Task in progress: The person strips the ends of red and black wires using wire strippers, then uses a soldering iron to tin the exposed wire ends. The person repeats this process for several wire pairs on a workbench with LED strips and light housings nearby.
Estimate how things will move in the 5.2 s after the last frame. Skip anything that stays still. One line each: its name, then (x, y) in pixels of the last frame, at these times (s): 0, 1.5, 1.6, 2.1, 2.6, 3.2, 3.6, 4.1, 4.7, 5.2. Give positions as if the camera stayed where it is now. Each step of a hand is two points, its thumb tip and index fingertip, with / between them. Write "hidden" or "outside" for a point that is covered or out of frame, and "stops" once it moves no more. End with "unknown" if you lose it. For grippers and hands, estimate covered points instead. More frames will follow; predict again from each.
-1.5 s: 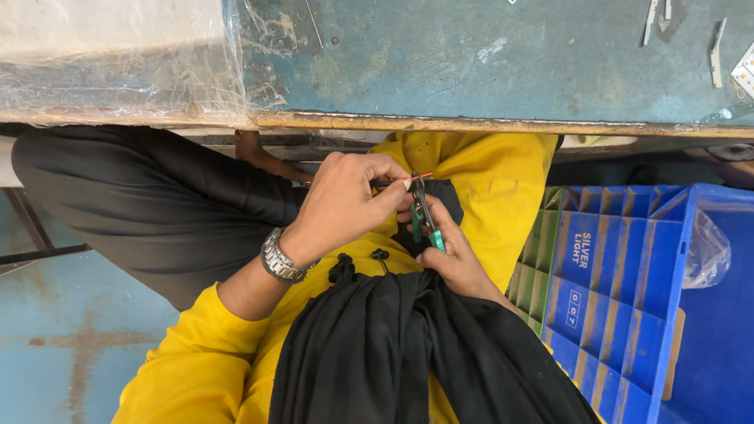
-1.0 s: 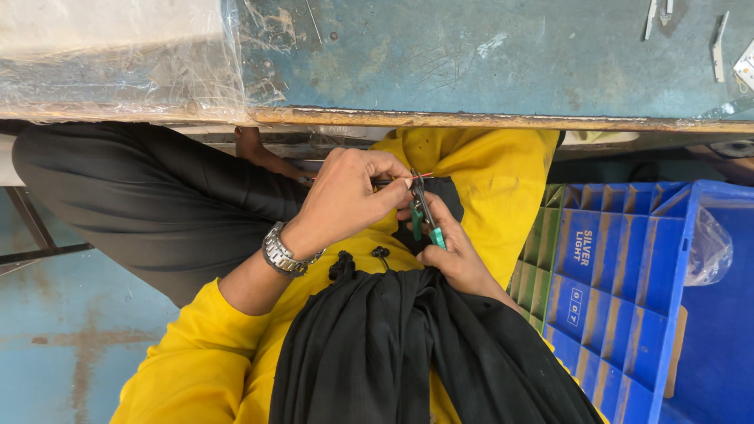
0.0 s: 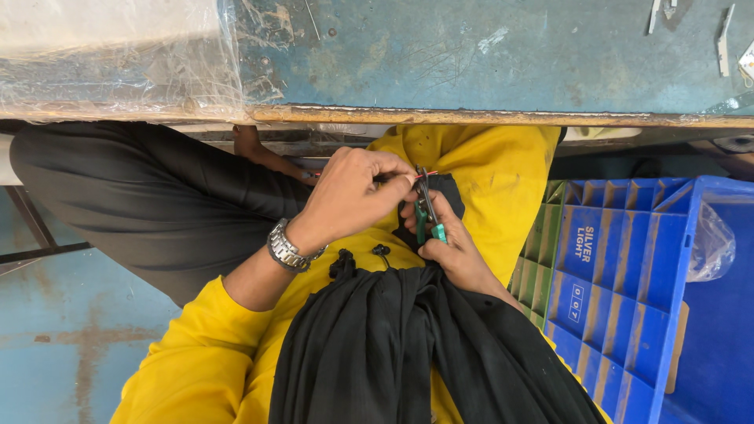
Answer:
green-handled wire strippers: (428, 211) (431, 214) (432, 213) (449, 198) (462, 191) (449, 201) (464, 172) (482, 141) (479, 147) (480, 152)
red and black wire pair with connector: (386, 178) (394, 182) (394, 181) (419, 161) (435, 149) (422, 156) (436, 117) (452, 77) (452, 83) (447, 88)
left hand: (401, 177)/(408, 175) (415, 186)/(414, 181) (417, 186)/(416, 181) (433, 164)/(432, 169) (451, 152)/(446, 158) (441, 164)/(442, 171) (461, 126)/(462, 131) (482, 85)/(479, 90) (477, 96)/(478, 101) (469, 105)/(465, 115)
right hand: (425, 252)/(408, 199) (427, 255)/(413, 208) (427, 255)/(414, 208) (444, 241)/(432, 182) (454, 232)/(445, 175) (444, 240)/(431, 178) (454, 210)/(445, 152) (470, 184)/(458, 116) (474, 194)/(460, 124) (478, 202)/(459, 121)

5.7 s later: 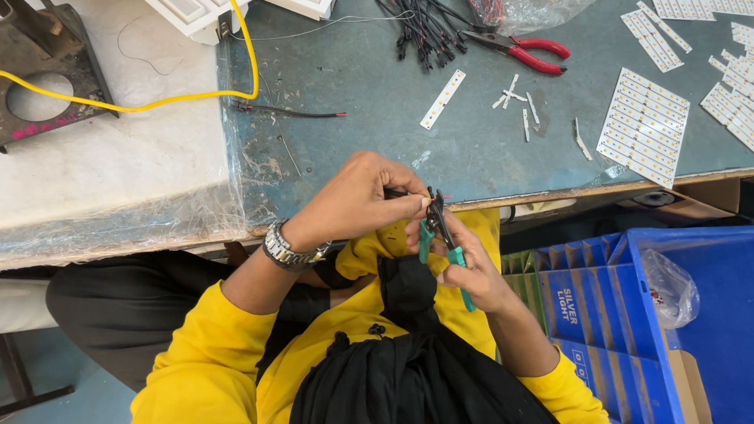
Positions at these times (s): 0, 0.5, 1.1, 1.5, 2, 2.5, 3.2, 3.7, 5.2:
red and black wire pair with connector: (397, 193) (396, 195) (392, 192) (390, 193) (384, 194) (395, 202) (393, 199) (400, 212) (393, 220)
right hand: (448, 278)/(420, 214) (441, 273)/(420, 212) (440, 271)/(418, 214) (444, 272)/(418, 213) (449, 278)/(421, 212) (443, 271)/(429, 205) (444, 272)/(430, 204) (445, 268)/(432, 213) (433, 288)/(415, 221)

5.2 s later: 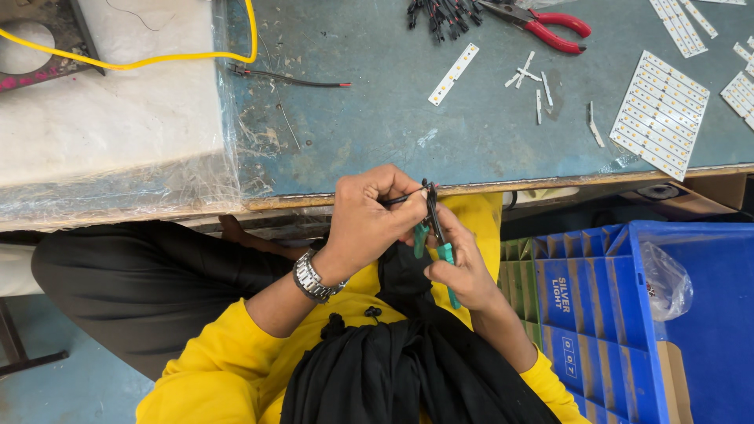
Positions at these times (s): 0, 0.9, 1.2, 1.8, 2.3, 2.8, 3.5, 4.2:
red and black wire pair with connector: (395, 200) (397, 199) (398, 198) (397, 196) (398, 189) (399, 192) (400, 187) (409, 187)
left hand: (422, 194)/(418, 200) (425, 192)/(424, 197) (424, 194)/(424, 198) (422, 192)/(424, 198) (419, 191)/(421, 198) (422, 193)/(421, 198) (419, 190)/(424, 193) (421, 189)/(429, 189)
right hand: (431, 272)/(416, 203) (433, 267)/(418, 200) (432, 267)/(417, 203) (432, 265)/(414, 204) (433, 272)/(409, 203) (432, 269)/(412, 206) (436, 271)/(410, 212) (441, 260)/(420, 205)

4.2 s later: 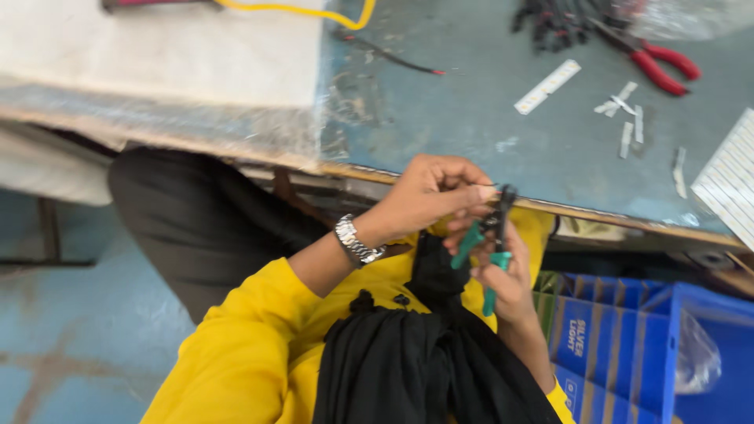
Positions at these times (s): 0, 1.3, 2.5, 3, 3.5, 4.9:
green-handled wire strippers: (491, 236) (497, 256) (498, 269) (479, 262) (494, 271) (446, 269)
red and black wire pair with connector: (468, 188) (421, 235) (429, 232) (419, 234) (430, 241) (422, 230)
left hand: (481, 193)/(487, 195) (438, 241)/(450, 231) (447, 234)/(439, 236) (437, 235)/(436, 235) (445, 244)/(446, 241) (440, 227)/(442, 231)
right hand: (478, 268)/(470, 210) (474, 270)/(485, 233) (469, 279)/(486, 246) (462, 279)/(467, 242) (474, 285)/(480, 250) (440, 298)/(428, 251)

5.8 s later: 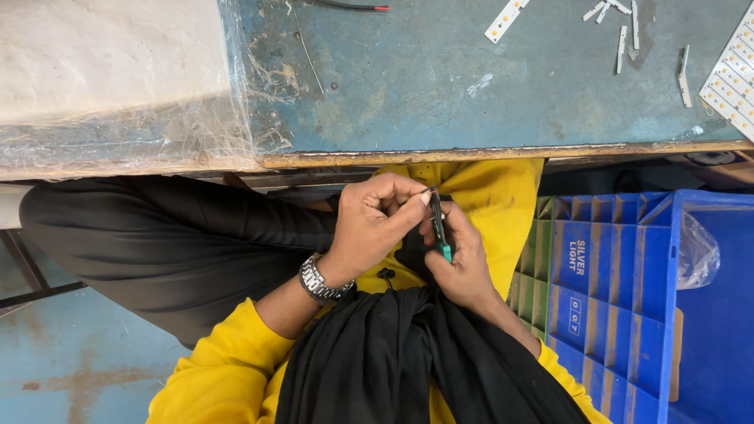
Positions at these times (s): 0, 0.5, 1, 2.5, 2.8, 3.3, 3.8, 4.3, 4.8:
green-handled wire strippers: (441, 232) (440, 231) (439, 232) (502, 238) (462, 249) (447, 250) (449, 249) (451, 247) (454, 245)
red and black wire pair with connector: (404, 200) (403, 200) (404, 200) (405, 200) (402, 199) (407, 217) (416, 215) (416, 217) (422, 221)
left hand: (422, 199)/(427, 198) (421, 199)/(424, 197) (422, 199)/(425, 197) (418, 201)/(421, 199) (417, 198)/(418, 193) (427, 213)/(425, 201) (430, 223)/(433, 201) stops
right hand: (433, 253)/(425, 216) (429, 251)/(424, 221) (431, 252)/(427, 228) (490, 278)/(479, 225) (459, 287)/(437, 236) (448, 287)/(420, 232) (446, 277)/(428, 232) (444, 271)/(436, 240) (446, 270)/(445, 247)

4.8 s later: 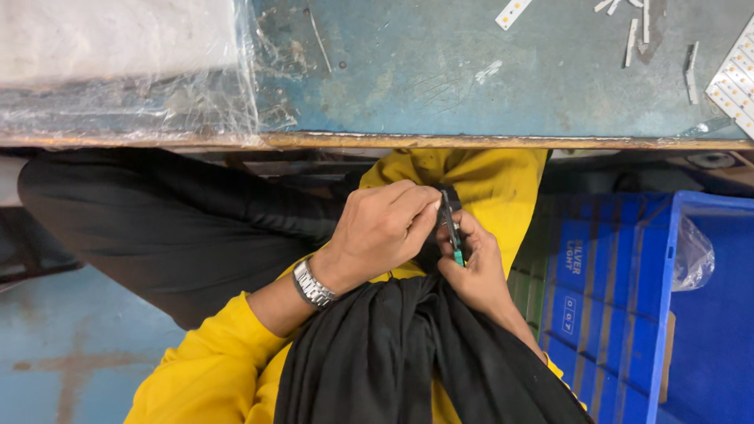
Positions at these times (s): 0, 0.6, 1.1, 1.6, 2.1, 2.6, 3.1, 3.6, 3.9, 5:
green-handled wire strippers: (454, 237) (499, 257) (438, 50) (427, 24) stops
red and black wire pair with connector: (424, 210) (454, 234) (400, 203) (387, 196) (396, 201) (387, 196) (394, 198) (397, 196) (400, 195) (146, 32)
left hand: (432, 207)/(433, 198) (449, 232)/(451, 220) (413, 208)/(418, 198) (395, 198)/(402, 197) (403, 205)/(408, 201) (398, 194)/(399, 194) (403, 200)/(401, 200) (405, 199)/(404, 198) (404, 197)/(405, 193) (168, 33)/(149, 20)
right hand: (444, 262)/(444, 239) (499, 273)/(506, 242) (434, 81)/(436, 21) (456, 142)/(457, 134) (423, 198)/(424, 184) (445, 178)/(450, 173) (418, 194)/(425, 184) (417, 190)/(425, 186) (427, 183)/(434, 182) (465, 119)/(467, 119)

